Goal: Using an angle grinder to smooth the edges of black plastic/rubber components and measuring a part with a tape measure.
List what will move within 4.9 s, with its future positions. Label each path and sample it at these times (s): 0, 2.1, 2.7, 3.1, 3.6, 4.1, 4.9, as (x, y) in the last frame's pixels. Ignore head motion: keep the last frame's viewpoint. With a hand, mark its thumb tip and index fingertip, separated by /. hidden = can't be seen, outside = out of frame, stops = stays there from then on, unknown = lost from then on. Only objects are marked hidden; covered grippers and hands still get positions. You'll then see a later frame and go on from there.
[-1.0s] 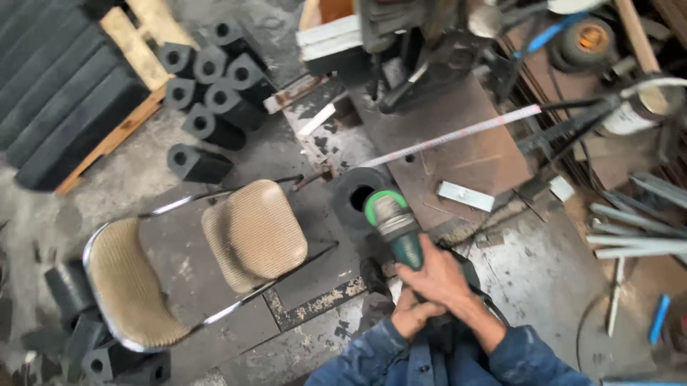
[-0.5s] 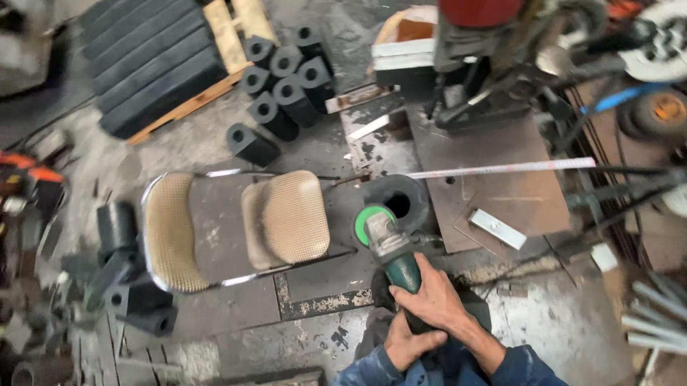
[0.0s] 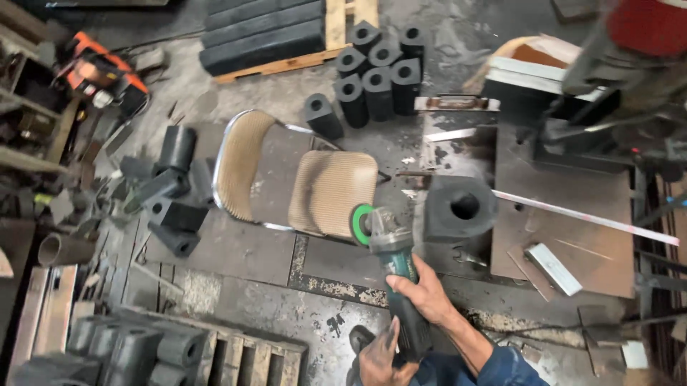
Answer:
angle grinder with green disc: (396, 268) outside (266, 368) stops
left hand: (416, 357)/(392, 316) outside (350, 354)/(339, 353) (360, 349)/(345, 349) (424, 282)/(420, 247) (400, 197)/(395, 179) (366, 189)/(365, 191)

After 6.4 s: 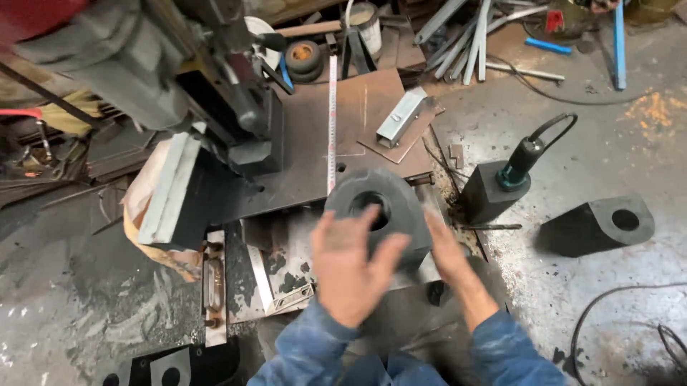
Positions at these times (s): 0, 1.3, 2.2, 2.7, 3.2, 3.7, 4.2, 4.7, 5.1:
black D-shaped rubber block with a bore: (378, 220) (418, 230) (418, 231) (417, 241) (426, 237) (421, 221) stops
white measuring tape strip with red marks: (332, 123) (332, 123) (318, 86) (334, 104) (454, 213) (432, 235) (432, 238) (438, 242) (455, 245)
left hand: (400, 239)/(366, 204) (342, 232)/(339, 230) (297, 159)/(284, 156) (287, 155)/(280, 162) (344, 235)/(343, 234) (342, 232)/(340, 225) (340, 231)/(340, 225) (340, 233)/(341, 228) (346, 240)/(349, 235)
right hand: (426, 220)/(414, 207) (469, 235)/(488, 229) (472, 228)/(483, 223) (469, 236)/(479, 231) (492, 236)/(498, 217) (505, 239)/(499, 235) (505, 243)/(501, 240) (505, 248)/(506, 246) (517, 248)/(517, 244)

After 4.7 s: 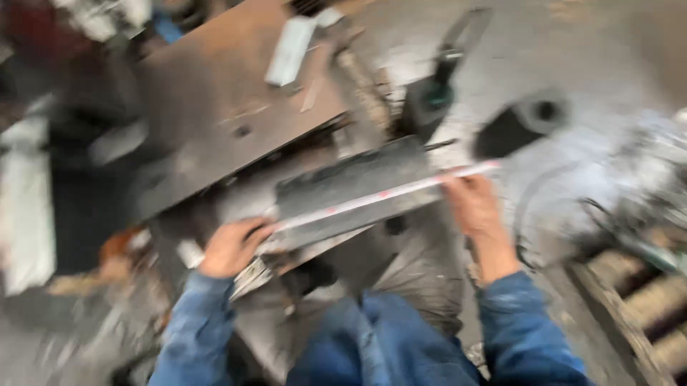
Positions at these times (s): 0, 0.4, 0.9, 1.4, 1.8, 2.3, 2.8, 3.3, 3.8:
white measuring tape strip with red marks: (381, 196) (397, 193) (402, 193) (398, 191) (397, 191) (360, 193) stops
left hand: (270, 231)/(271, 225) (278, 237)/(281, 229) (283, 236)/(286, 229) (287, 235)/(286, 228) (284, 237)/(282, 227) (268, 233)/(267, 222) (268, 233)/(266, 222) stops
right hand: (448, 178)/(449, 175) (459, 174)/(459, 169) (469, 168)/(469, 168) (467, 166)/(465, 165) (468, 166)/(468, 163) (444, 165)/(443, 161) (439, 167)/(438, 165) (442, 169)/(442, 163) (444, 171)/(444, 167)

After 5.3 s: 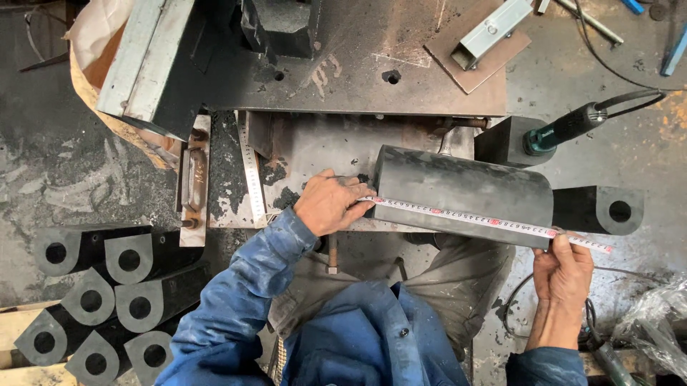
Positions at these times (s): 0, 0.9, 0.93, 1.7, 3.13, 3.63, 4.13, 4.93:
black D-shaped rubber block with a bore: (464, 197) (464, 197) (464, 197) (459, 195) (387, 185) (411, 221) (440, 265) (499, 268)
white measuring tape strip with red marks: (485, 221) (484, 220) (484, 220) (417, 83) (342, 57) stops
left hand: (371, 206)/(372, 196) (371, 207)/(370, 195) (371, 206)/(370, 195) (329, 177)/(329, 165) unknown
right hand: (563, 236)/(563, 235) (562, 236)/(562, 234) (562, 236)/(562, 234) (553, 232)/(556, 219) (474, 257)/(478, 230) (575, 325)/(559, 320) (534, 238)/(533, 234) unknown

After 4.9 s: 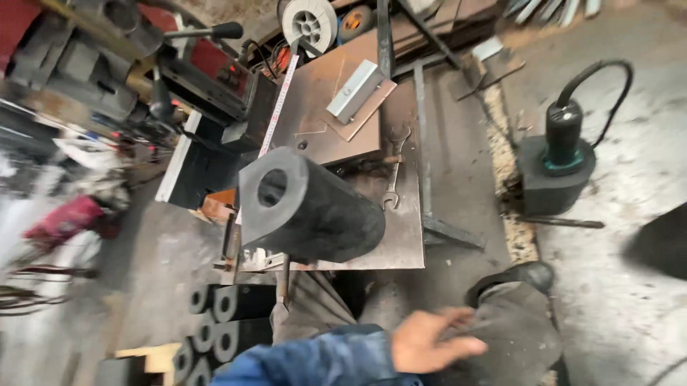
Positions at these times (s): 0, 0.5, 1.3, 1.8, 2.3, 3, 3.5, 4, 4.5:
angle grinder with green disc: hidden (518, 273) (599, 263) (529, 194) (536, 176) (543, 199) (546, 210) (557, 215) (565, 220)
left hand: (475, 351)/(469, 312) (428, 379)/(440, 333) outside/(416, 350) outside/(381, 351) (354, 357)/(389, 339) outside outside outside outside

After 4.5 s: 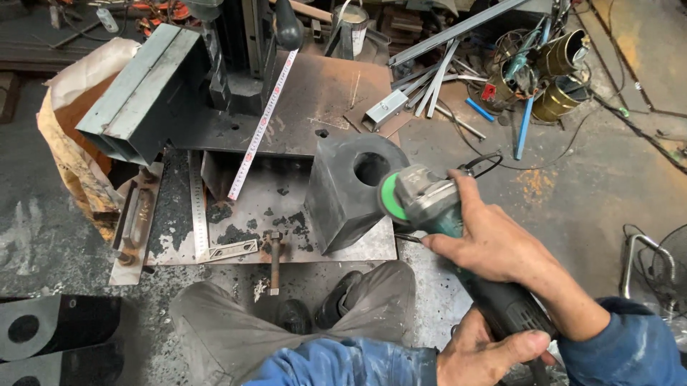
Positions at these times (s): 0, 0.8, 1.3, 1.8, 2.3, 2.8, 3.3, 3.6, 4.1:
angle grinder with green disc: (459, 242) (441, 246) (438, 248) (469, 241) (467, 234) (460, 229) (448, 235) (460, 238) (449, 238)
left hand: (536, 340)/(532, 316) (524, 347)/(518, 309) (521, 347)/(521, 308) (540, 343)/(536, 317) (534, 327)/(530, 321) (526, 322)/(524, 306) (520, 328)/(517, 299) (528, 339)/(524, 320) (513, 332)/(510, 309)
right hand: (425, 240)/(456, 169) (408, 250)/(436, 176) (406, 250)/(436, 173) (427, 238)/(464, 167) (429, 230)/(467, 164) (427, 229)/(456, 159) (413, 240)/(443, 164) (425, 233)/(463, 161) (415, 238)/(445, 165)

